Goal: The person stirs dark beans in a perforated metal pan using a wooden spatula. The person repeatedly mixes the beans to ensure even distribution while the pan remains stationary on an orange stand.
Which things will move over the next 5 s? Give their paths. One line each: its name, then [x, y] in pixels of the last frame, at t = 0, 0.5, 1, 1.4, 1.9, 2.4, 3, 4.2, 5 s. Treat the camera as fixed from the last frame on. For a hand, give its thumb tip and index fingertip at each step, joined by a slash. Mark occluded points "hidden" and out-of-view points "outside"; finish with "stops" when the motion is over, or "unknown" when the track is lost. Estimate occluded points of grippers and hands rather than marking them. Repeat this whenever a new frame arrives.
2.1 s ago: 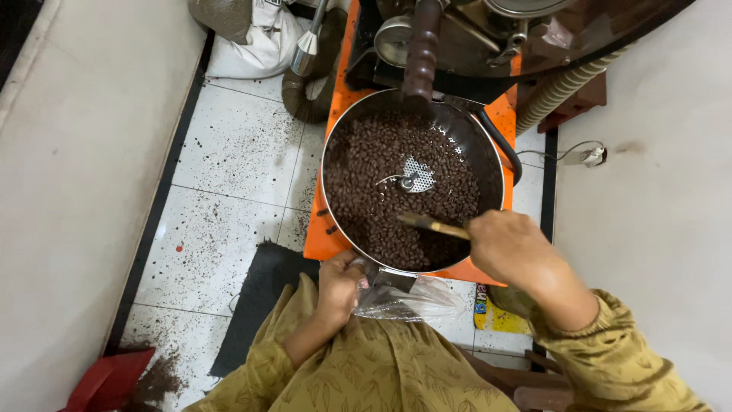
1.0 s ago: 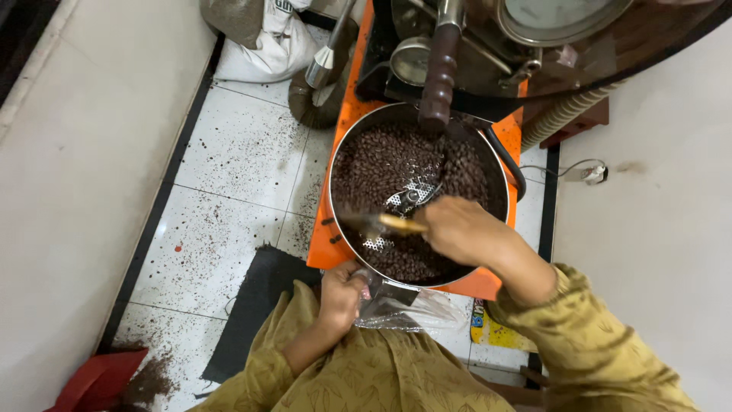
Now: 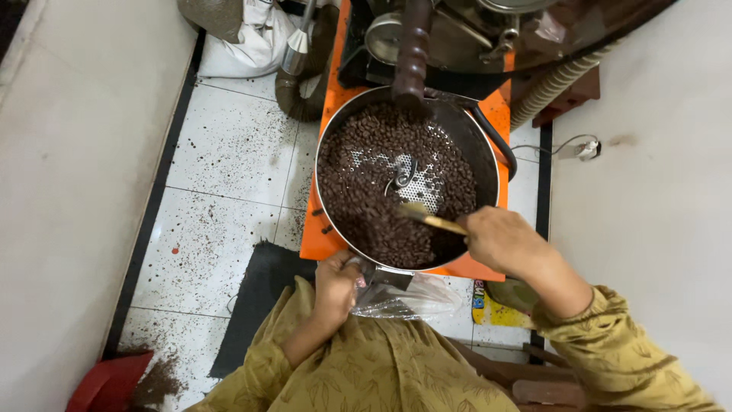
wooden-handled paintbrush: [437, 221] [425, 224] [382, 196] [438, 250] [409, 129] [441, 227] [434, 235] [416, 216] [450, 214]
right hand: [475, 232]/[477, 240] [468, 230]/[469, 242] [422, 217]/[423, 218] [485, 256]/[487, 259] [437, 149]/[433, 137] [485, 241]/[490, 250] [474, 243]/[481, 255] [471, 223]/[464, 226] [494, 233]/[495, 235]

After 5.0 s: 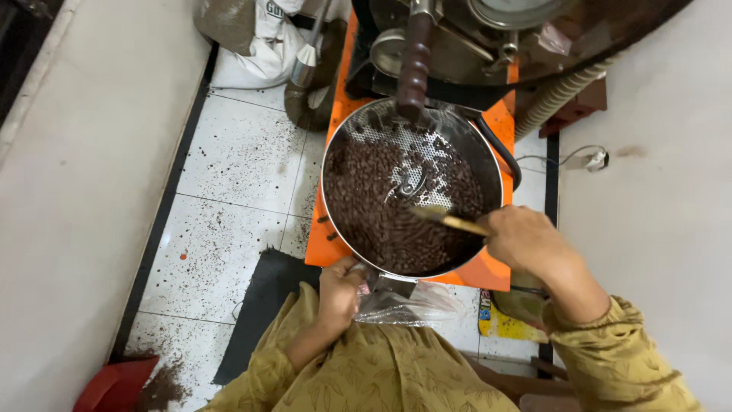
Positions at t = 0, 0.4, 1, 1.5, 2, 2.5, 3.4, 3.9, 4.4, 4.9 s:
wooden-handled paintbrush: [453, 221] [431, 239] [423, 247] [399, 240] [370, 199] [464, 178] [437, 249] [401, 240] [386, 154] [458, 216]
right hand: [496, 240]/[498, 242] [467, 245]/[469, 244] [463, 246]/[465, 255] [441, 251]/[449, 256] [414, 205]/[378, 180] [493, 182]/[501, 192] [471, 251]/[475, 266] [447, 244]/[440, 253] [427, 166]/[396, 144] [493, 222]/[501, 235]

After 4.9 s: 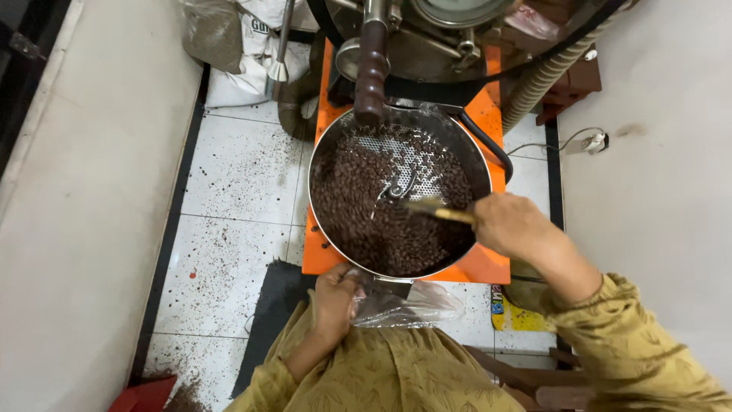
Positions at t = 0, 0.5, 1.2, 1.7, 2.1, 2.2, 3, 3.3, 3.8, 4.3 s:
wooden-handled paintbrush: [445, 213] [429, 226] [412, 252] [351, 196] [414, 235] [403, 183] [422, 245] [411, 229] [365, 207] [405, 223]
right hand: [479, 216]/[489, 228] [464, 230]/[475, 240] [446, 247]/[459, 258] [384, 214]/[385, 215] [472, 231]/[470, 235] [453, 190]/[445, 194] [462, 251]/[465, 265] [450, 240]/[456, 252] [400, 225]/[411, 229] [445, 230]/[436, 229]

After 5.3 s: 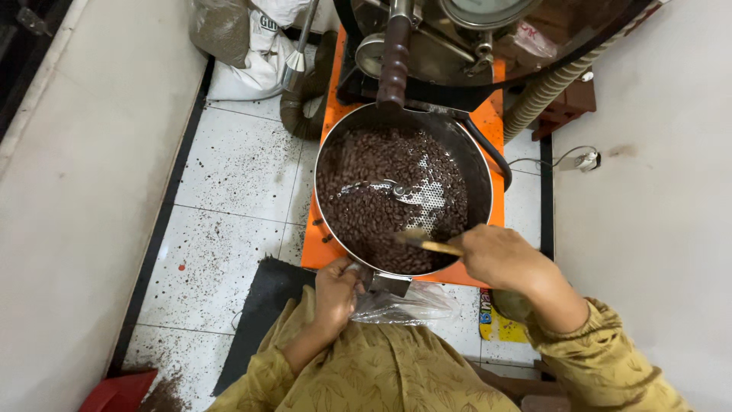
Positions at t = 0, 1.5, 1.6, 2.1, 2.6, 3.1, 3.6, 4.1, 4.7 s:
wooden-handled paintbrush: [431, 245] [446, 225] [444, 234] [361, 193] [452, 179] [419, 245] [417, 249] [415, 247] [384, 193]
right hand: [467, 246]/[468, 260] [485, 229]/[487, 243] [488, 238]/[489, 254] [394, 195]/[375, 190] [480, 189]/[484, 194] [453, 252]/[450, 261] [441, 244]/[437, 253] [448, 240]/[447, 255] [425, 201]/[399, 192]

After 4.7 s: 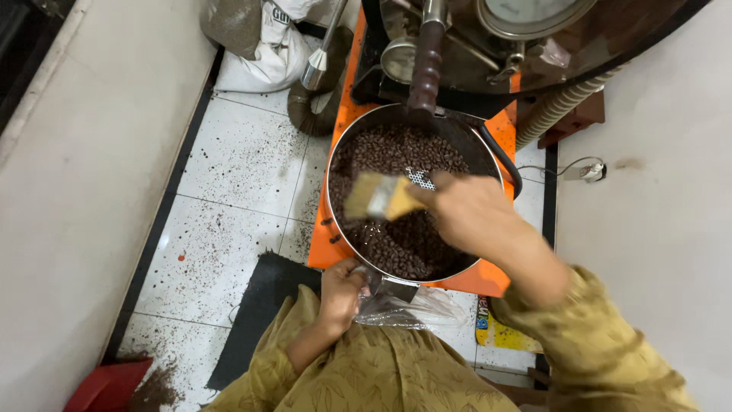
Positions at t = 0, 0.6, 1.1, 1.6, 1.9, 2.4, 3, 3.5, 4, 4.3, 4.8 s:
wooden-handled paintbrush: [398, 198] [466, 195] [430, 253] [433, 247] [433, 245] [469, 164] [427, 257] [429, 252] [409, 218] [383, 166] [468, 207]
right hand: [440, 208]/[412, 198] [501, 203]/[510, 207] [463, 253]/[455, 255] [459, 242]/[452, 247] [463, 244]/[459, 248] [492, 175]/[505, 183] [451, 259]/[453, 273] [462, 247]/[464, 258] [450, 227]/[456, 222] [417, 168]/[397, 161] [503, 216]/[511, 218]

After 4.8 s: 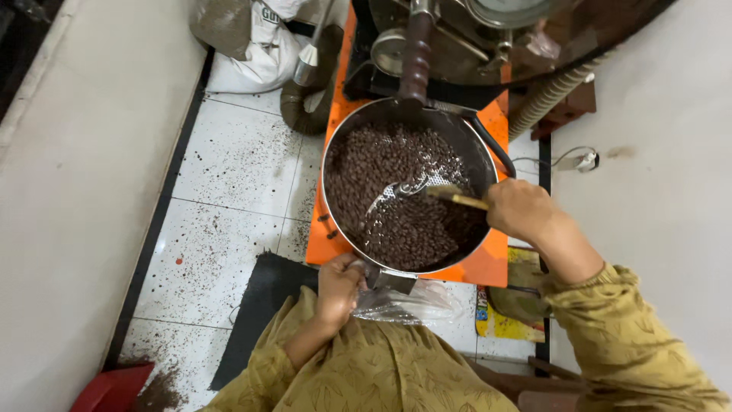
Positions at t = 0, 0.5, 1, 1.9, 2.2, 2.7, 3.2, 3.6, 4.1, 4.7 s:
wooden-handled paintbrush: [462, 199] [433, 232] [421, 230] [432, 150] [459, 200] [441, 233] [439, 234] [434, 241] [466, 240] [481, 273]
right hand: [497, 207]/[505, 209] [468, 237]/[467, 237] [453, 252]/[456, 251] [453, 158]/[462, 165] [494, 211]/[499, 215] [481, 241]/[475, 238] [479, 241]/[481, 249] [472, 246]/[466, 254] [473, 284]/[478, 280] [446, 297]/[452, 290]

